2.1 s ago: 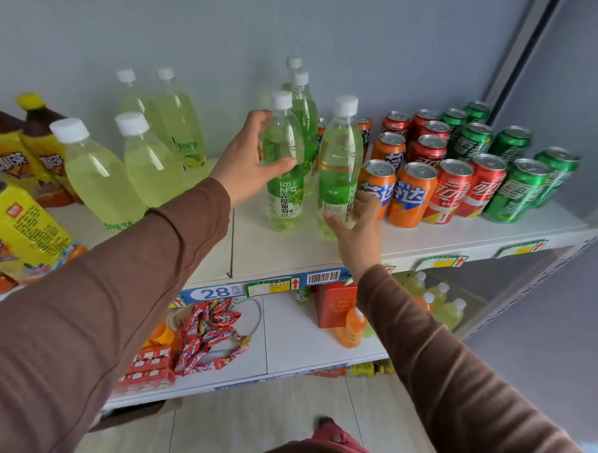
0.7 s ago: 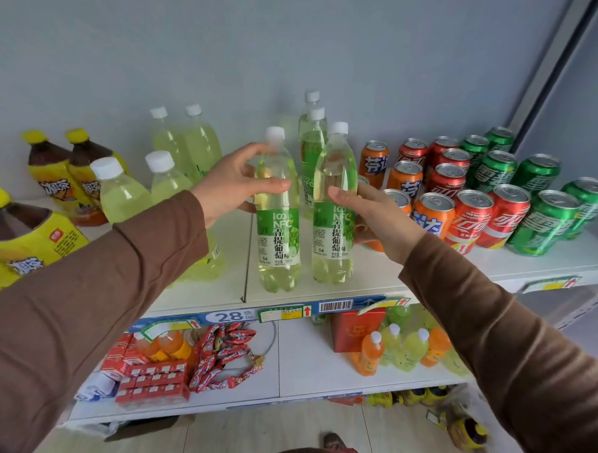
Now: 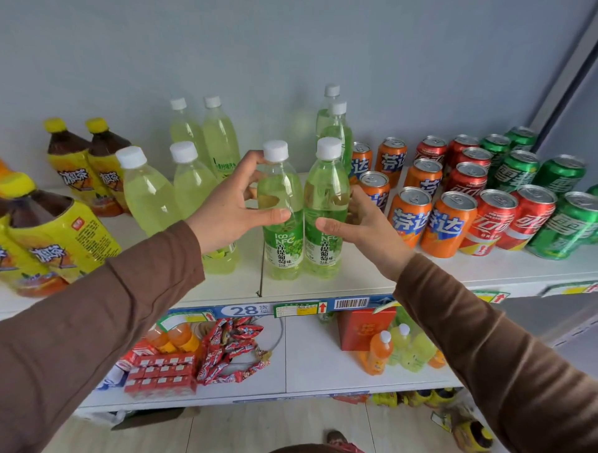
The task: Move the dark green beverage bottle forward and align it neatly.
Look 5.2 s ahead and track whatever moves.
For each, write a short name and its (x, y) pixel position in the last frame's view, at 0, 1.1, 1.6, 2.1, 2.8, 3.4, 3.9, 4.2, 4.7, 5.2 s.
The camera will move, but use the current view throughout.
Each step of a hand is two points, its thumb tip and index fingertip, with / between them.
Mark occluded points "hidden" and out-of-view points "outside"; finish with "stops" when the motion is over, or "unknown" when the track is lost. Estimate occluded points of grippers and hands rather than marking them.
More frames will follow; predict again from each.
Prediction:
dark green grape drink bottle: (327, 114) (327, 114) (326, 118) (322, 125) (277, 127) (269, 127) (274, 135) (276, 138) (277, 142) (278, 145)
dark green grape drink bottle: (338, 135) (338, 135) (334, 146) (336, 146) (328, 131) (311, 127) (308, 142) stops
left hand: (289, 216)/(281, 166) (289, 129)/(298, 107) (324, 133)/(324, 107) (333, 129)/(333, 110) (289, 95)/(286, 106) (280, 117)/(275, 105) (284, 131)/(281, 115) (286, 134)/(282, 118) (284, 139)/(284, 119) (281, 143)/(283, 123)
right hand: (315, 223)/(327, 200) (352, 160)/(357, 138) (332, 159)/(338, 137) (330, 151)/(333, 135) (324, 93)/(325, 111) (315, 121)/(305, 111) (317, 139)/(299, 128) (317, 139)/(293, 124) (309, 152)/(305, 132) (304, 158)/(307, 137)

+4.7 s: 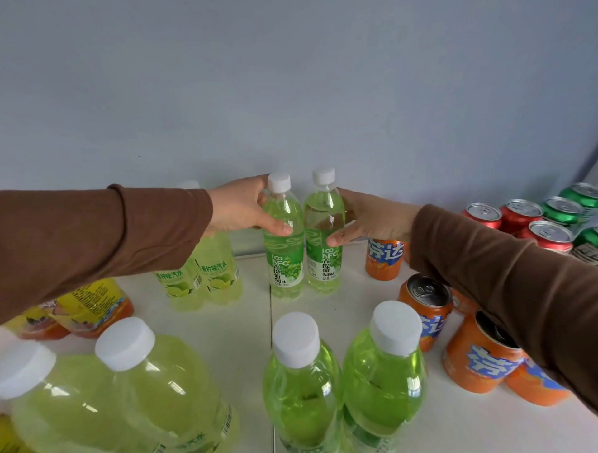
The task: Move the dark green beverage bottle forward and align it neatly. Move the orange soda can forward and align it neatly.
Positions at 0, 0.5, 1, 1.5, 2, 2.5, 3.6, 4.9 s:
orange Fanta can: (425, 310) (425, 310) (425, 310) (425, 310) (425, 310) (425, 310) (425, 310) (424, 323)
left hand: (294, 236)/(289, 198) (289, 238)/(288, 204) (268, 220)/(253, 169) (350, 312)/(336, 192) outside outside outside/(453, 452) (464, 300)/(433, 285)
right hand: (328, 246)/(318, 212) (323, 257)/(321, 218) (349, 228)/(353, 189) (477, 289)/(463, 217) outside outside outside (500, 374)/(500, 316)

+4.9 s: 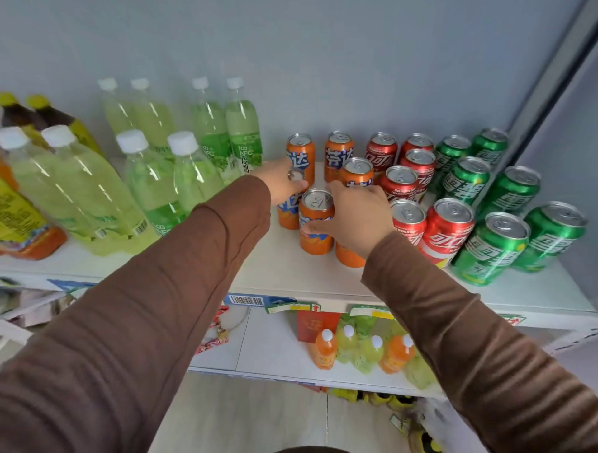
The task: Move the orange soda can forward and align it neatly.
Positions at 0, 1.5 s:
orange Fanta can: (291, 204) (272, 248)
orange Fanta can: (316, 222) (312, 253)
left hand: (308, 183)/(300, 176) (292, 229)/(265, 216)
right hand: (302, 224)/(328, 197) (294, 259)/(319, 218)

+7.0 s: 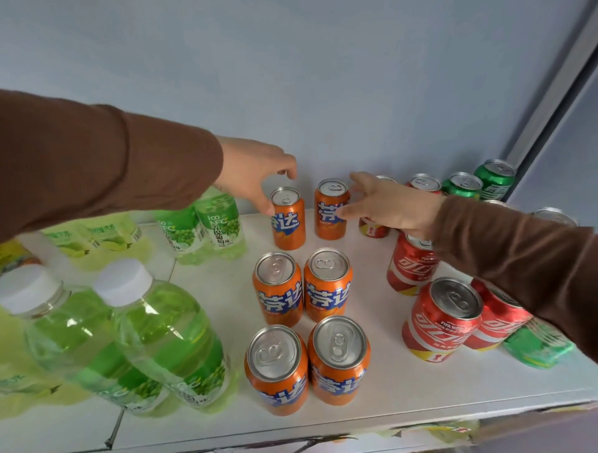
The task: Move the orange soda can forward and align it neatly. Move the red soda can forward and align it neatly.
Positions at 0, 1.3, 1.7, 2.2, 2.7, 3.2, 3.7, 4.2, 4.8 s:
orange Fanta can: (288, 219) (272, 219) (268, 230) (275, 228) (281, 222) stops
orange Fanta can: (331, 210) (322, 209) (315, 224) (313, 222) (319, 220) stops
left hand: (274, 214)/(293, 178) (274, 219)/(271, 203) (275, 233)/(274, 208) (281, 228)/(280, 201) (288, 194)/(287, 151) (403, 424)/(403, 323) outside/(415, 405) (415, 437)/(390, 393) (416, 429)/(393, 397)
right hand: (338, 214)/(349, 179) (306, 184)/(310, 189) (302, 222)/(309, 202) (308, 237)/(311, 204) (343, 206)/(337, 177) (518, 392)/(492, 334) outside/(506, 405) (472, 436)/(473, 390) (469, 424)/(471, 392)

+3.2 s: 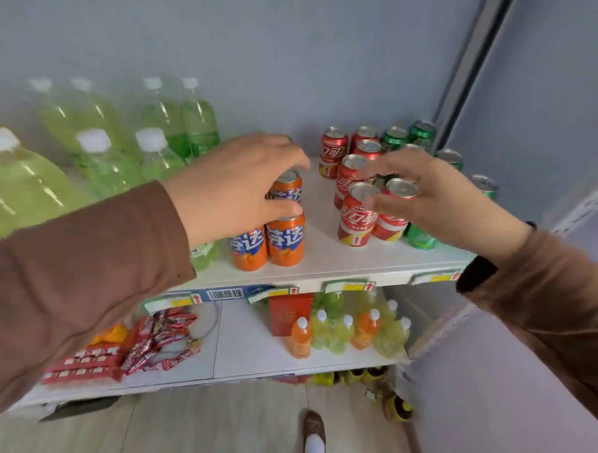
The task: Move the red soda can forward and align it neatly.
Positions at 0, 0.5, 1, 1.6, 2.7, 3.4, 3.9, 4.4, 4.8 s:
red Coca-Cola can: (358, 215) (358, 215) (358, 215) (358, 215) (360, 216) (336, 215) (334, 231) (330, 231) (329, 231)
red Coca-Cola can: (394, 213) (394, 213) (394, 213) (394, 213) (396, 210) (389, 211) (371, 230) stops
left hand: (301, 206)/(307, 165) (337, 293)/(334, 257) (337, 288)/(324, 264) (339, 284)/(326, 266) (380, 213)/(373, 188) (355, 193)/(348, 188) (347, 233)/(349, 208) (345, 225)/(348, 198) (362, 174)/(364, 146)
right hand: (365, 202)/(358, 177) (394, 293)/(393, 261) (374, 288)/(380, 264) (374, 282)/(379, 264) (391, 215)/(403, 194) (403, 189)/(382, 181) (373, 235)/(372, 207) (388, 202)/(376, 184) (398, 158)/(394, 143)

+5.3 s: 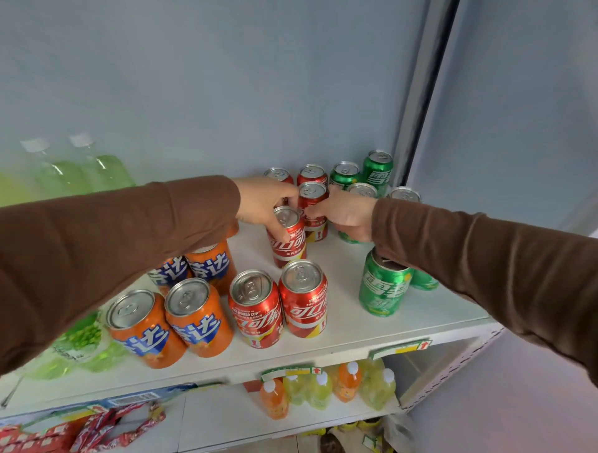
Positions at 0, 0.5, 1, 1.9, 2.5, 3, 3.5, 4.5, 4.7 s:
red Coca-Cola can: (288, 236) (267, 234) (257, 206) (260, 231) (262, 245) stops
red Coca-Cola can: (313, 210) (307, 214) (311, 198) (300, 236) stops
red Coca-Cola can: (278, 178) (278, 178) (278, 178) (278, 178) (278, 178) (279, 193) (259, 171) (256, 191) (261, 196)
red Coca-Cola can: (312, 176) (312, 176) (312, 176) (312, 176) (312, 176) (311, 190) (300, 162) (294, 187) (293, 192)
left hand: (287, 242)/(293, 213) (274, 225)/(276, 210) (262, 171)/(263, 180) unknown
right hand: (301, 220)/(297, 207) (287, 201)/(299, 196) (300, 164)/(298, 182) (291, 241)/(280, 224) (306, 167)/(308, 147) (300, 187)/(311, 173) (292, 146)/(303, 143) (280, 178)/(285, 167) (280, 187)/(287, 172)

